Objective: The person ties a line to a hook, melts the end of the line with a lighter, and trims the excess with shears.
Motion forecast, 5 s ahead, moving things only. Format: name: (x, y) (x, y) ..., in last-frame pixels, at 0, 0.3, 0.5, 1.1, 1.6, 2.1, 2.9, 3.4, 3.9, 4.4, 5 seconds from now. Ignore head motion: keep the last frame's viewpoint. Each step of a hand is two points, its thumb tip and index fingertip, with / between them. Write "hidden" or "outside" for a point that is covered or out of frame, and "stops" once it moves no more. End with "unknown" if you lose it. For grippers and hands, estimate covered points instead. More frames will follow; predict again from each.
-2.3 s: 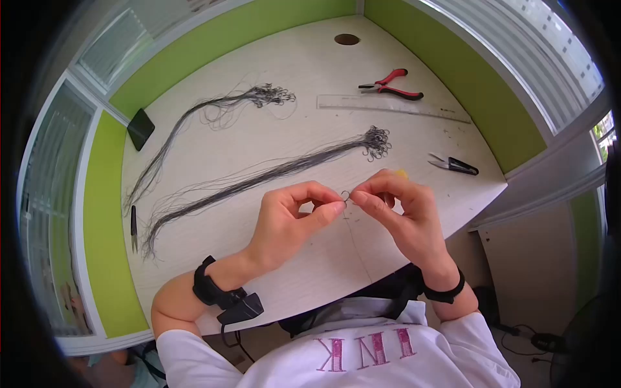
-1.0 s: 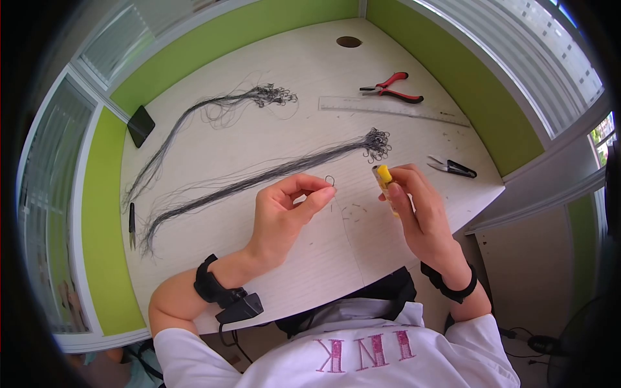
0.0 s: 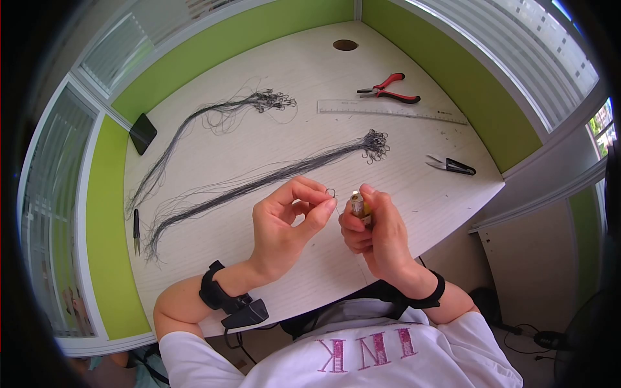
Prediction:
right hand: (368, 186)/(367, 228) (361, 186)/(362, 229) (367, 178)/(369, 226) (373, 183)/(375, 227) (365, 189)/(370, 229) (367, 179)/(369, 230) (363, 183)/(369, 230) (371, 179)/(368, 226) (343, 210)/(346, 200) (350, 210)/(351, 191) (349, 207)/(347, 193)

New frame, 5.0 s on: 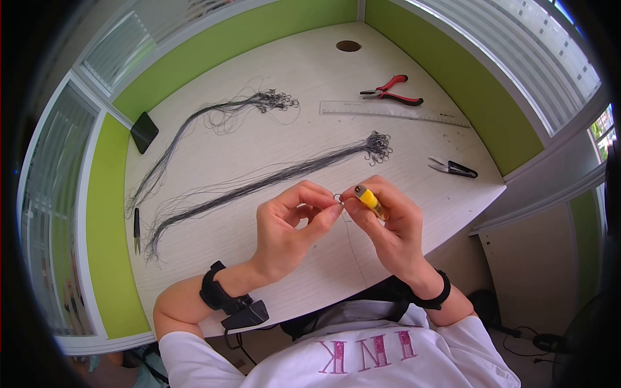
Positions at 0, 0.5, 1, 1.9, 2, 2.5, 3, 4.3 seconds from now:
yellow lighter: (373, 203) (391, 197) (391, 222) (396, 224) (395, 224) (387, 224) hidden (400, 122)
fishing hook with line: (339, 199) (344, 199) (355, 207) (360, 215) (359, 215) (356, 214) (356, 214) (384, 140)
left hand: (335, 211)/(336, 207) (336, 211)/(343, 210) (345, 217)/(353, 213) (351, 226)/(359, 223) (351, 226)/(353, 223) (346, 225)/(345, 221) (346, 226)/(345, 224) (156, 208)/(155, 211)
right hand: (352, 209)/(350, 195) (370, 203)/(367, 187) (376, 215)/(363, 204) (379, 219)/(373, 210) (377, 221)/(374, 210) (373, 228)/(370, 214) unknown

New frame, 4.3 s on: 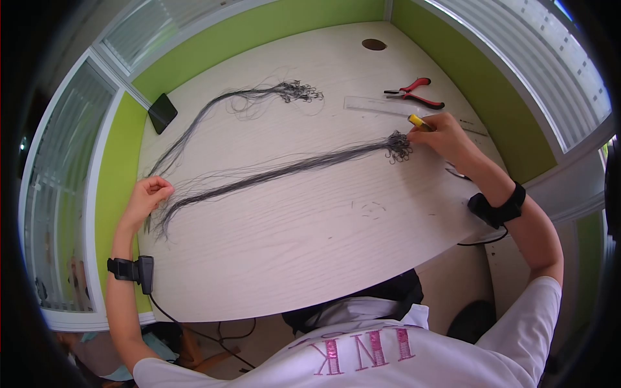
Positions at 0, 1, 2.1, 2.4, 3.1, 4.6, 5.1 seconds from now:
yellow lighter: (422, 124) (442, 127) (454, 201) (454, 204) (454, 211) (588, 159) (577, 169)
fishing hook with line: hidden hidden hidden hidden (314, 99) (571, 134) (558, 155)
left hand: (170, 189)/(169, 191) (169, 173)/(165, 170) (312, 93)/(309, 98) (306, 111)/(301, 111) (311, 102)/(308, 101) (249, 95)/(251, 93) (173, 226)/(179, 223)
right hand: (412, 136)/(417, 139) (426, 138)/(436, 147) (436, 210)/(442, 212) unknown

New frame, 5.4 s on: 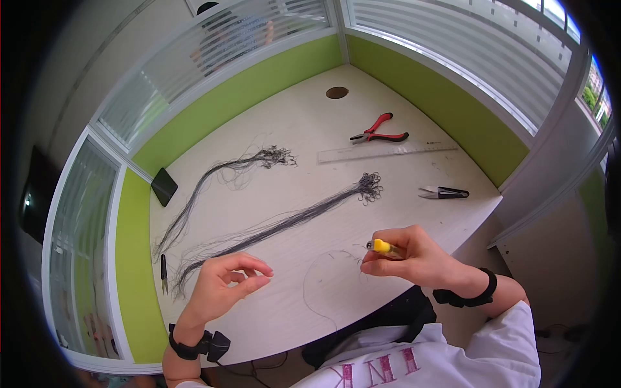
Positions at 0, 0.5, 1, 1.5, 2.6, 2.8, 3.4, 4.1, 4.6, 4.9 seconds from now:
yellow lighter: (387, 249) (380, 236) (370, 235) (370, 228) (358, 233) (364, 230) (384, 228) (394, 228) stops
fishing hook with line: (362, 263) (353, 246) (346, 245) (341, 243) (343, 247) (340, 244) (332, 237) (340, 246) stops
left hand: (265, 282)/(267, 269) (349, 258)/(352, 254) (341, 256)/(344, 249) (337, 254)/(337, 249) (340, 258)/(341, 249) (337, 256)/(340, 249) (330, 247)/(333, 244) (338, 254)/(338, 248) stops
right hand: (366, 264)/(372, 265) (360, 252)/(368, 255) (354, 246)/(356, 248) (355, 238)/(356, 240) (351, 242)/(349, 243) (350, 237)/(347, 238) (379, 236)/(381, 222) (348, 251)/(347, 242) (348, 249)/(347, 245) (391, 212)/(390, 201)

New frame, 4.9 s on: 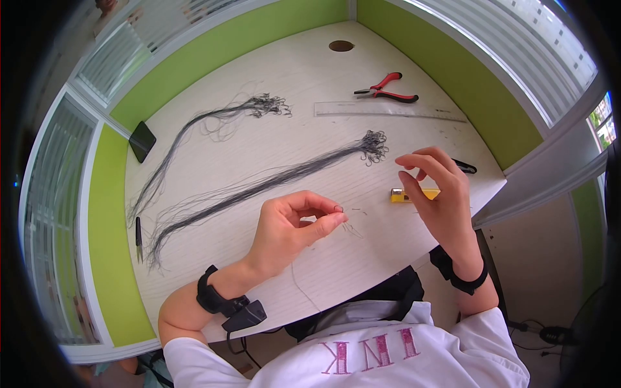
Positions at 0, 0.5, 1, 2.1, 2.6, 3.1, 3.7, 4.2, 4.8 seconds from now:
black thread shears: (460, 165) (454, 166) (379, 216) (337, 222) (342, 225) (348, 221) (352, 219) (353, 223) (354, 224)
fishing hook with line: (341, 210) (342, 205) (322, 198) (322, 205) (322, 209) (323, 207) stops
left hand: (337, 219)/(338, 211) (333, 214)/(333, 211) (320, 210)/(307, 218) (320, 217)/(311, 219) (323, 221)/(316, 218) unknown
right hand: (405, 176)/(405, 164) (454, 173)/(455, 163) (389, 204)/(359, 214) (351, 215)/(334, 240) (354, 216)/(337, 244) (356, 216)/(339, 242) (358, 214)/(338, 241) (358, 213)/(343, 243) (358, 211)/(345, 244)

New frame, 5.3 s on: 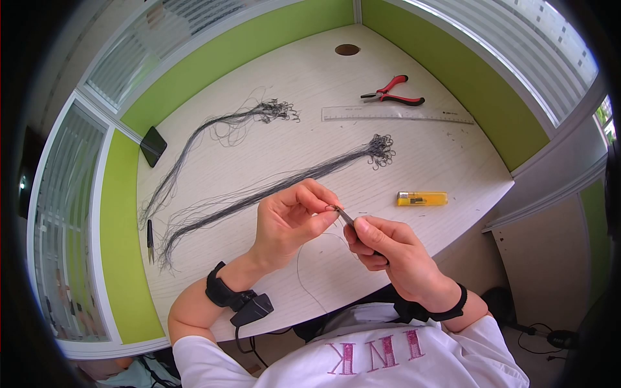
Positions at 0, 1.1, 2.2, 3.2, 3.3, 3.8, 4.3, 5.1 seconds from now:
yellow lighter: (421, 199) (421, 199) (421, 199) (421, 199) (421, 199) (421, 199) (421, 199) (391, 199)
black thread shears: (355, 228) (353, 228) (356, 230) (386, 217) (400, 212) (375, 205) (424, 177) (453, 162)
fishing hook with line: (332, 208) (332, 208) (334, 209) (350, 214) (348, 213) (345, 209) (335, 203) (329, 196)
left hand: (328, 217)/(327, 215) (329, 219)/(320, 221) (328, 219)/(320, 221) (338, 222)/(344, 217) (338, 221)/(345, 216) (338, 218)/(343, 212) (329, 213)/(333, 207) (325, 210)/(325, 202)
right hand: (362, 216)/(348, 245) (361, 215)/(349, 247) (362, 215)/(352, 247) (370, 225)/(363, 202) (376, 213)/(374, 194) (351, 215)/(353, 207) (415, 175)/(422, 166) (395, 195)/(382, 187)

